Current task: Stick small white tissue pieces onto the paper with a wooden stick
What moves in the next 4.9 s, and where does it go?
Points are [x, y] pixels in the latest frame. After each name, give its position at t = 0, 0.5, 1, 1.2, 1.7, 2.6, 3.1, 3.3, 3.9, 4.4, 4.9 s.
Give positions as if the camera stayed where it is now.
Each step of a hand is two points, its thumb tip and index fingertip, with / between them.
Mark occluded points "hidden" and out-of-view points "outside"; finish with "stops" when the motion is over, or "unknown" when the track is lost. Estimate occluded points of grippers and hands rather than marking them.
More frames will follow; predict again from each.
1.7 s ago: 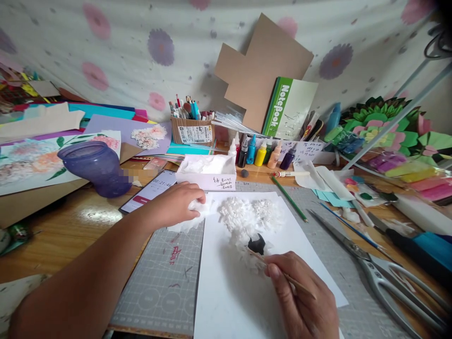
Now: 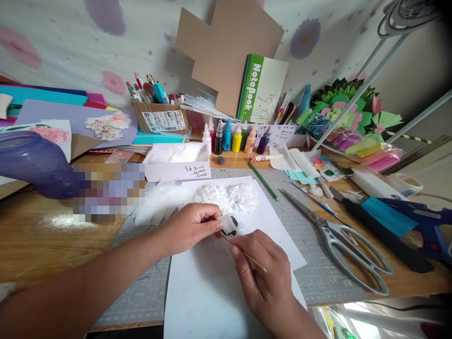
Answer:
wooden stick: [244, 252] [250, 249] [275, 254] [259, 245] [261, 246] [256, 248] [251, 246] [256, 245] [257, 243] [270, 253] [249, 237]
small white tissue piece: hidden hidden hidden hidden hidden hidden hidden [173, 198] [197, 199] [230, 225] [228, 223]
left hand: [226, 224]/[216, 235] [219, 227]/[210, 235] [224, 219]/[216, 230] [223, 227]/[218, 237] [220, 228]/[212, 236] [213, 222]/[207, 225] [171, 194]/[173, 193] [175, 206]/[182, 194] [192, 195]/[192, 199] [216, 219]/[219, 229] [216, 220]/[219, 227]
right hand: [238, 249]/[228, 251] [244, 245]/[234, 244] [272, 252]/[258, 246] [252, 242]/[241, 242] [254, 240]/[244, 239] [251, 242]/[239, 240] [245, 241]/[236, 248] [249, 241]/[241, 244] [252, 239]/[243, 248] [263, 246]/[250, 246] [245, 232]/[237, 239]

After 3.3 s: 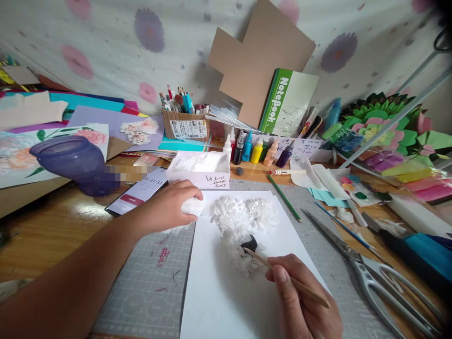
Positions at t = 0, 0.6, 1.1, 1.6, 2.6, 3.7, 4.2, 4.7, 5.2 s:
wooden stick: [285, 276] [284, 274] [303, 290] [275, 264] [288, 267] [278, 273] [280, 273] [276, 276] [295, 277]
small white tissue piece: [194, 206] [218, 211] [251, 245] [249, 242] [249, 248] hidden hidden hidden hidden
small white tissue piece: hidden hidden hidden hidden hidden hidden [196, 202] [230, 215] [247, 238]
left hand: [195, 215]/[202, 203] [213, 206]/[213, 211] [237, 236]/[239, 247] [236, 237]/[239, 245] [233, 246]/[252, 241] [195, 188]/[199, 190] [195, 205]/[199, 201] [225, 208]/[226, 211] [237, 236]/[242, 246]
right hand: [276, 270]/[267, 272] [279, 268]/[269, 276] [293, 279]/[279, 278] [271, 258]/[261, 264] [283, 259]/[270, 263] [271, 267]/[260, 267] [270, 268]/[261, 271] [272, 270]/[259, 272] [284, 269]/[273, 267]

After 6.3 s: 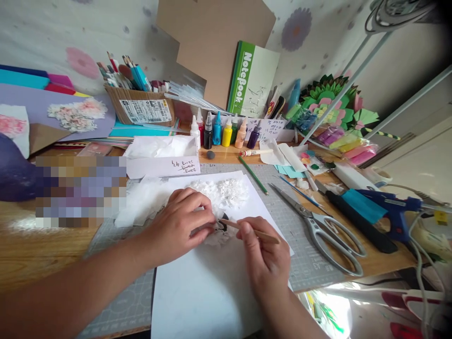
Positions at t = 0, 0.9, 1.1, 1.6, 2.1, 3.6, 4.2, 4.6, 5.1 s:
small white tissue piece: [218, 224] [213, 226] [212, 230] [211, 233] hidden hidden hidden hidden hidden
small white tissue piece: hidden hidden hidden hidden hidden hidden [159, 194] [149, 188] [168, 203]
left hand: [209, 224]/[211, 227] [208, 227]/[213, 229] [207, 229]/[211, 227] [206, 230]/[211, 224] [208, 226]/[211, 225] [137, 202]/[156, 190] [149, 198]/[152, 202] [149, 191]/[157, 186] [171, 194]/[172, 198]
right hand: [243, 225]/[234, 231] [248, 216]/[239, 227] [251, 220]/[242, 235] [245, 223]/[237, 238] [243, 220]/[235, 235] [251, 231]/[245, 232] [251, 230]/[244, 233] [250, 230]/[244, 232] [249, 230]/[240, 235]

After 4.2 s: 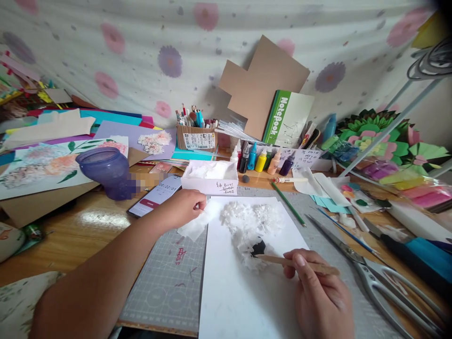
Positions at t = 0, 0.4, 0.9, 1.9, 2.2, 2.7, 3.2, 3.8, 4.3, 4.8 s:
wooden stick: [296, 264] [296, 264] [298, 263] [320, 265] [328, 270] [295, 266] [285, 262] [301, 258] [291, 257] [292, 255]
small white tissue piece: [207, 207] [203, 201] [215, 216] [261, 249] [266, 255] [257, 254] [261, 255] [256, 247] [256, 247] hidden
left hand: [198, 210]/[200, 213] [203, 204]/[207, 201] [217, 209]/[216, 213] [262, 241]/[255, 245] [263, 246]/[257, 252] [259, 245]/[255, 251] [256, 245]/[252, 252] [255, 228]/[249, 237] [249, 244]/[252, 239] [263, 250]/[255, 259]
right hand: [295, 258]/[285, 259] [295, 257]/[285, 258] [293, 257]/[282, 260] [321, 257]/[304, 265] [325, 262]/[312, 272] [290, 259]/[282, 267] [280, 256]/[272, 261] [298, 252]/[287, 258] [287, 249]/[277, 259] [287, 246]/[276, 256]

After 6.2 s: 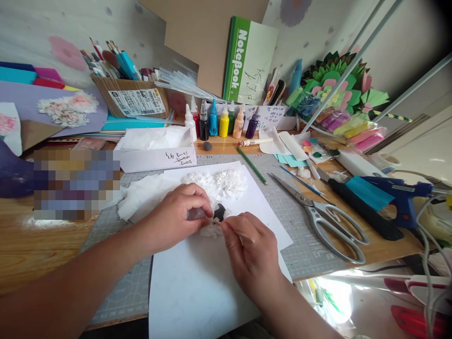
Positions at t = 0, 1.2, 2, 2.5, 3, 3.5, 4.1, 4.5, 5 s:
wooden stick: [235, 232] [239, 226] [254, 226] [250, 225] [255, 223] [253, 227] [238, 238] [261, 224] [250, 229]
small white tissue piece: hidden hidden [147, 193] [189, 223] [216, 218] [216, 226] [217, 226] [216, 223] [210, 226]
left hand: [208, 218]/[211, 221] [201, 214]/[207, 218] [126, 216]/[152, 211] [182, 221]/[179, 228] [219, 218]/[213, 226] [213, 224]/[210, 229] [214, 220]/[211, 220] [210, 224]/[215, 225] [188, 216]/[191, 221]
right hand: [232, 226]/[224, 238] [234, 217]/[227, 230] [248, 222]/[240, 235] [247, 217]/[238, 233] [251, 215]/[243, 231] [249, 219]/[239, 230] [230, 230]/[224, 243] [255, 217]/[245, 226] [247, 219]/[238, 231]

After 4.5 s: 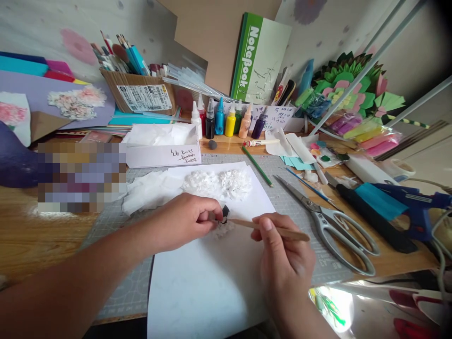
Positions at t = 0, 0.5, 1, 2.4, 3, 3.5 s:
wooden stick: [268, 228] [256, 232] [250, 234] [264, 228] [266, 232] [269, 236]
small white tissue piece: hidden hidden [140, 199] [222, 221] [223, 225] [223, 228]
left hand: [212, 224]/[218, 225] [191, 216]/[194, 221] [135, 210]/[139, 195] [221, 214]/[212, 221] [218, 224]/[211, 231] [216, 229]/[212, 239]
right hand: [262, 221]/[250, 230] [252, 223]/[242, 234] [244, 227]/[236, 243] [258, 222]/[247, 234] unknown

